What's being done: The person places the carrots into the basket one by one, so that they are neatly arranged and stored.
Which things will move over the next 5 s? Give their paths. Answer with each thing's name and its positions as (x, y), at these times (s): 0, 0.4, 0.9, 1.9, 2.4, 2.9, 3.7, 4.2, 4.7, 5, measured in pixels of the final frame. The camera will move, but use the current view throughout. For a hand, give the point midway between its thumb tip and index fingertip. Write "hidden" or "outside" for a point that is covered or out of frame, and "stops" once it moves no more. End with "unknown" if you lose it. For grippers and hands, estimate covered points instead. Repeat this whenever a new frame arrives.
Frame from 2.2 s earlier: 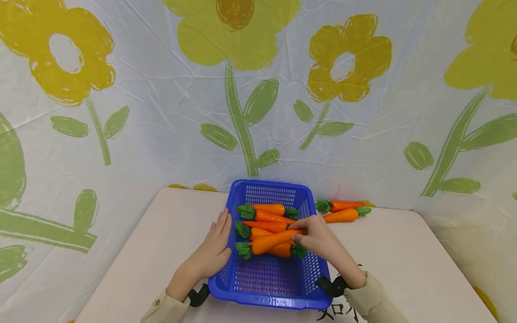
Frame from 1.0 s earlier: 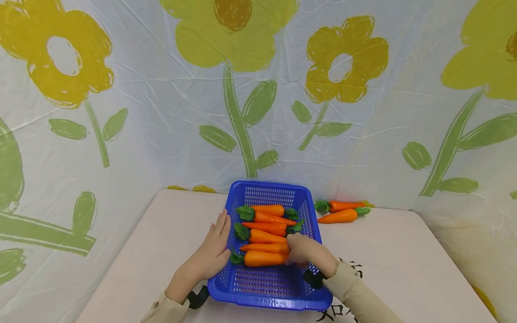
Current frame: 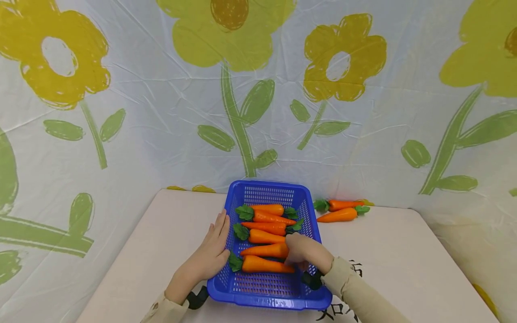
orange toy carrot with green leaves: (343, 214) (343, 214) (343, 214) (343, 214) (342, 215) (342, 215) (343, 222) (346, 231) (350, 243) (351, 246)
right hand: (288, 262) (289, 261) (289, 252) (340, 206) (355, 208) (353, 216) (353, 222) (356, 232) (360, 245) (360, 248)

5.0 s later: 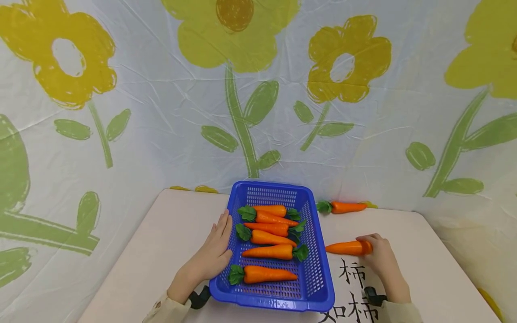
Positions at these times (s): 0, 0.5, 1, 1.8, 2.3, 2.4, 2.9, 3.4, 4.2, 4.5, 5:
orange toy carrot with green leaves: (354, 248) (354, 248) (356, 244) (357, 226) (346, 215) (341, 214) (310, 222) (285, 251) (280, 280) (277, 280) (274, 272)
right hand: (363, 251) (364, 251) (367, 247) (367, 230) (355, 223) (350, 221) (319, 225) (297, 250) (289, 280) (288, 280) (285, 274)

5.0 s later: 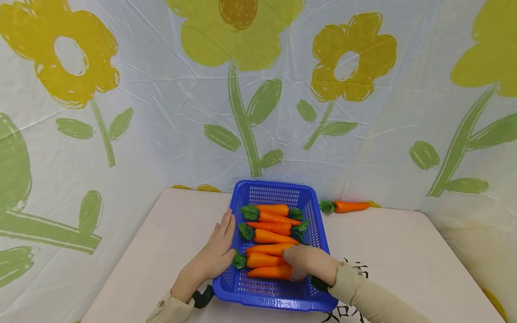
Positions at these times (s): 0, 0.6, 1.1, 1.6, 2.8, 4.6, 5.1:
right hand: (288, 273) (286, 272) (288, 273) (288, 273) (289, 270) (367, 204) unknown

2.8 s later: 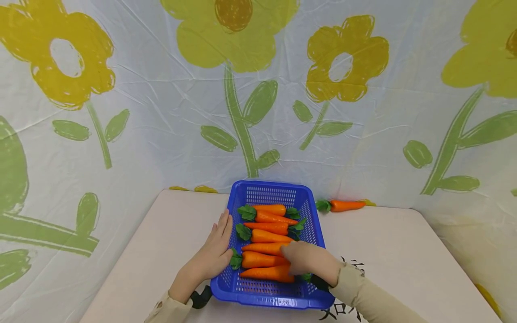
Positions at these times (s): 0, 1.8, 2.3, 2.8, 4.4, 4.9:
orange toy carrot with green leaves: (342, 205) (342, 205) (342, 206) (342, 207) (348, 224) (351, 232)
right hand: (286, 269) (363, 203) unknown

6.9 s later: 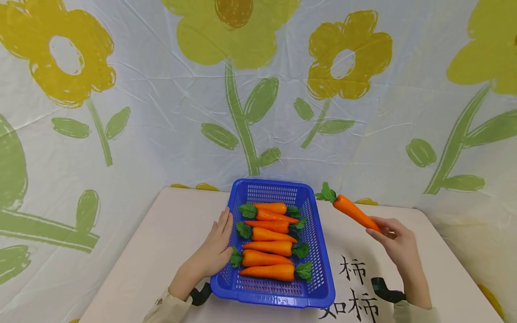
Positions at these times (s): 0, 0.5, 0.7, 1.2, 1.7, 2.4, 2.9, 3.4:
orange toy carrot with green leaves: (350, 209) (330, 203) (315, 207) (275, 231) (264, 266) (267, 284) (266, 285) hidden
right hand: (372, 225) (351, 220) (338, 223) (300, 240) (284, 265) (293, 287) (292, 289) unknown

